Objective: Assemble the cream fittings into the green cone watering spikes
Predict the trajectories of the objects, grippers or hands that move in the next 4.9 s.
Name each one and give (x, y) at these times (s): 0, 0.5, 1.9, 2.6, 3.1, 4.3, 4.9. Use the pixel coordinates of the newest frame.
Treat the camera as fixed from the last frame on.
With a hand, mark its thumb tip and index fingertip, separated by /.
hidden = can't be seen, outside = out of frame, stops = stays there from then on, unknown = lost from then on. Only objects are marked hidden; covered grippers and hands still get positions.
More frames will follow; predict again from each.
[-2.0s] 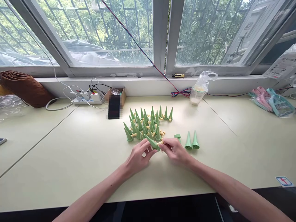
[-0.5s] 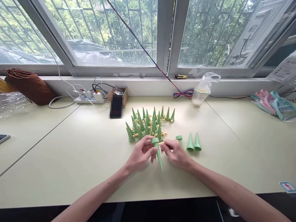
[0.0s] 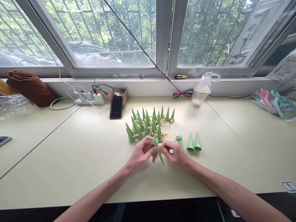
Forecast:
green cone watering spike: (158, 150) (157, 144) (157, 144) (158, 149) (160, 145) (157, 144) (156, 143)
right hand: (159, 148)/(167, 154) (157, 152)/(165, 157) (156, 153)/(165, 156) (163, 149)/(160, 142) (161, 148)/(157, 147) (169, 133)/(164, 131) (170, 135)/(168, 139)

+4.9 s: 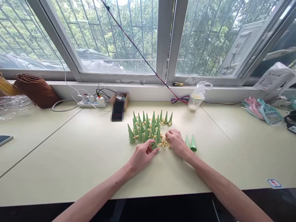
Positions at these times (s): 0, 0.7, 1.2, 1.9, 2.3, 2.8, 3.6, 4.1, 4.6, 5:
green cone watering spike: (155, 144) (153, 141) (149, 138) (151, 139) stops
small cream screw fitting: hidden (163, 134) (162, 136) (159, 140) stops
left hand: (158, 148)/(156, 145) (157, 145)/(153, 149) (153, 141)/(152, 142) (154, 143)/(148, 149) (154, 142)/(148, 149) (154, 143)/(149, 148) stops
right hand: (169, 137)/(167, 141) (164, 135)/(165, 136) (162, 137)/(160, 137) (161, 140)/(158, 140) (159, 142)/(158, 140) stops

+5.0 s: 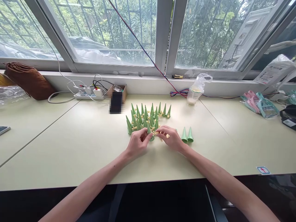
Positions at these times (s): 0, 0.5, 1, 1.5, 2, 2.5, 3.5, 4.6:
left hand: (153, 134)/(148, 139) (153, 136)/(147, 141) (153, 135)/(147, 140) (153, 134)/(147, 140) (153, 134)/(147, 140) (153, 135)/(147, 140) (153, 135)/(148, 140) (154, 137)/(154, 134)
right hand: (157, 134)/(155, 134) (157, 133)/(159, 138) (156, 135)/(156, 137) (156, 135)/(156, 134) (155, 136)/(155, 133) (156, 135)/(155, 134) (156, 134)/(158, 139) (157, 134)/(160, 140)

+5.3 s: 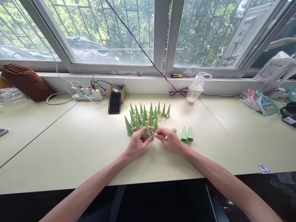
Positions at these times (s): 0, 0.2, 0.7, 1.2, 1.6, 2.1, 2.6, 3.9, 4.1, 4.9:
green cone watering spike: (148, 132) (149, 132) (150, 133) (148, 134) (149, 134) (149, 135) (149, 134) (154, 138) (155, 139) (166, 123)
left hand: (154, 136)/(154, 130) (154, 136)/(154, 129) (155, 138)/(155, 131) (155, 137)/(153, 133) (155, 137)/(153, 134) (155, 138)/(154, 135) (155, 136)/(154, 134) (156, 144)/(153, 146) (156, 144)/(158, 143) (155, 139)/(156, 142)
right hand: (155, 135)/(156, 137) (156, 135)/(158, 139) (156, 135)/(161, 141) (156, 135)/(156, 137) (156, 135)/(156, 138) (156, 135)/(157, 138) (156, 135)/(156, 138) (154, 138)/(156, 138) (156, 137)/(156, 138) (168, 120)/(167, 121)

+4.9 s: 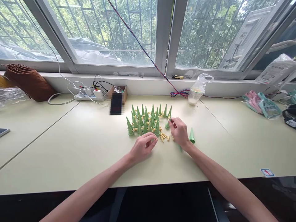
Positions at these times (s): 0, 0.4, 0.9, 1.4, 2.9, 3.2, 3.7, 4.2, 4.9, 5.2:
green cone watering spike: (192, 137) (192, 137) (192, 137) (192, 139) (165, 135) (166, 136) (160, 133) stops
left hand: (157, 140)/(158, 143) (157, 141)/(158, 144) (157, 141)/(157, 146) (157, 141)/(159, 141) (163, 143)/(163, 135) (164, 146)/(165, 137) (161, 140)/(158, 133) stops
right hand: (169, 121)/(168, 122) (169, 122)/(170, 118) (176, 121)/(178, 123) (191, 130)/(191, 130) (172, 128)/(169, 131) (172, 126)/(170, 133) (168, 130)/(167, 130) (167, 138)/(163, 134) (168, 135)/(165, 133) (169, 132)/(165, 134)

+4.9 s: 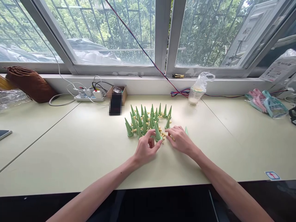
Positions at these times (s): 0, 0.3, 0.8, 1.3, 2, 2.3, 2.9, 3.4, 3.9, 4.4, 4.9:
green cone watering spike: (157, 134) (158, 134) (158, 135) (158, 135) (158, 134) (159, 135) (164, 140) (161, 136) (159, 133) (158, 134) (157, 131)
cream valve fitting: hidden hidden hidden (167, 138) (170, 126) (166, 131) (170, 129) (167, 134) (164, 135) stops
left hand: (161, 141)/(157, 134) (161, 141)/(157, 134) (162, 142)/(158, 134) (162, 142)/(158, 135) (162, 141)/(158, 134) (163, 141)/(159, 134) (167, 143)/(166, 140) (164, 140)/(163, 135) (164, 138)/(159, 133) (163, 140)/(158, 134) (161, 137)/(157, 129)
right hand: (168, 136)/(164, 134) (169, 133)/(165, 134) (172, 139)/(170, 137) (169, 139)/(168, 140) (172, 129)/(170, 127) (170, 131)/(166, 130) (171, 129)/(170, 131) (169, 135)/(168, 138) (167, 136)/(167, 138) (166, 135)/(167, 138) (165, 137)/(162, 130)

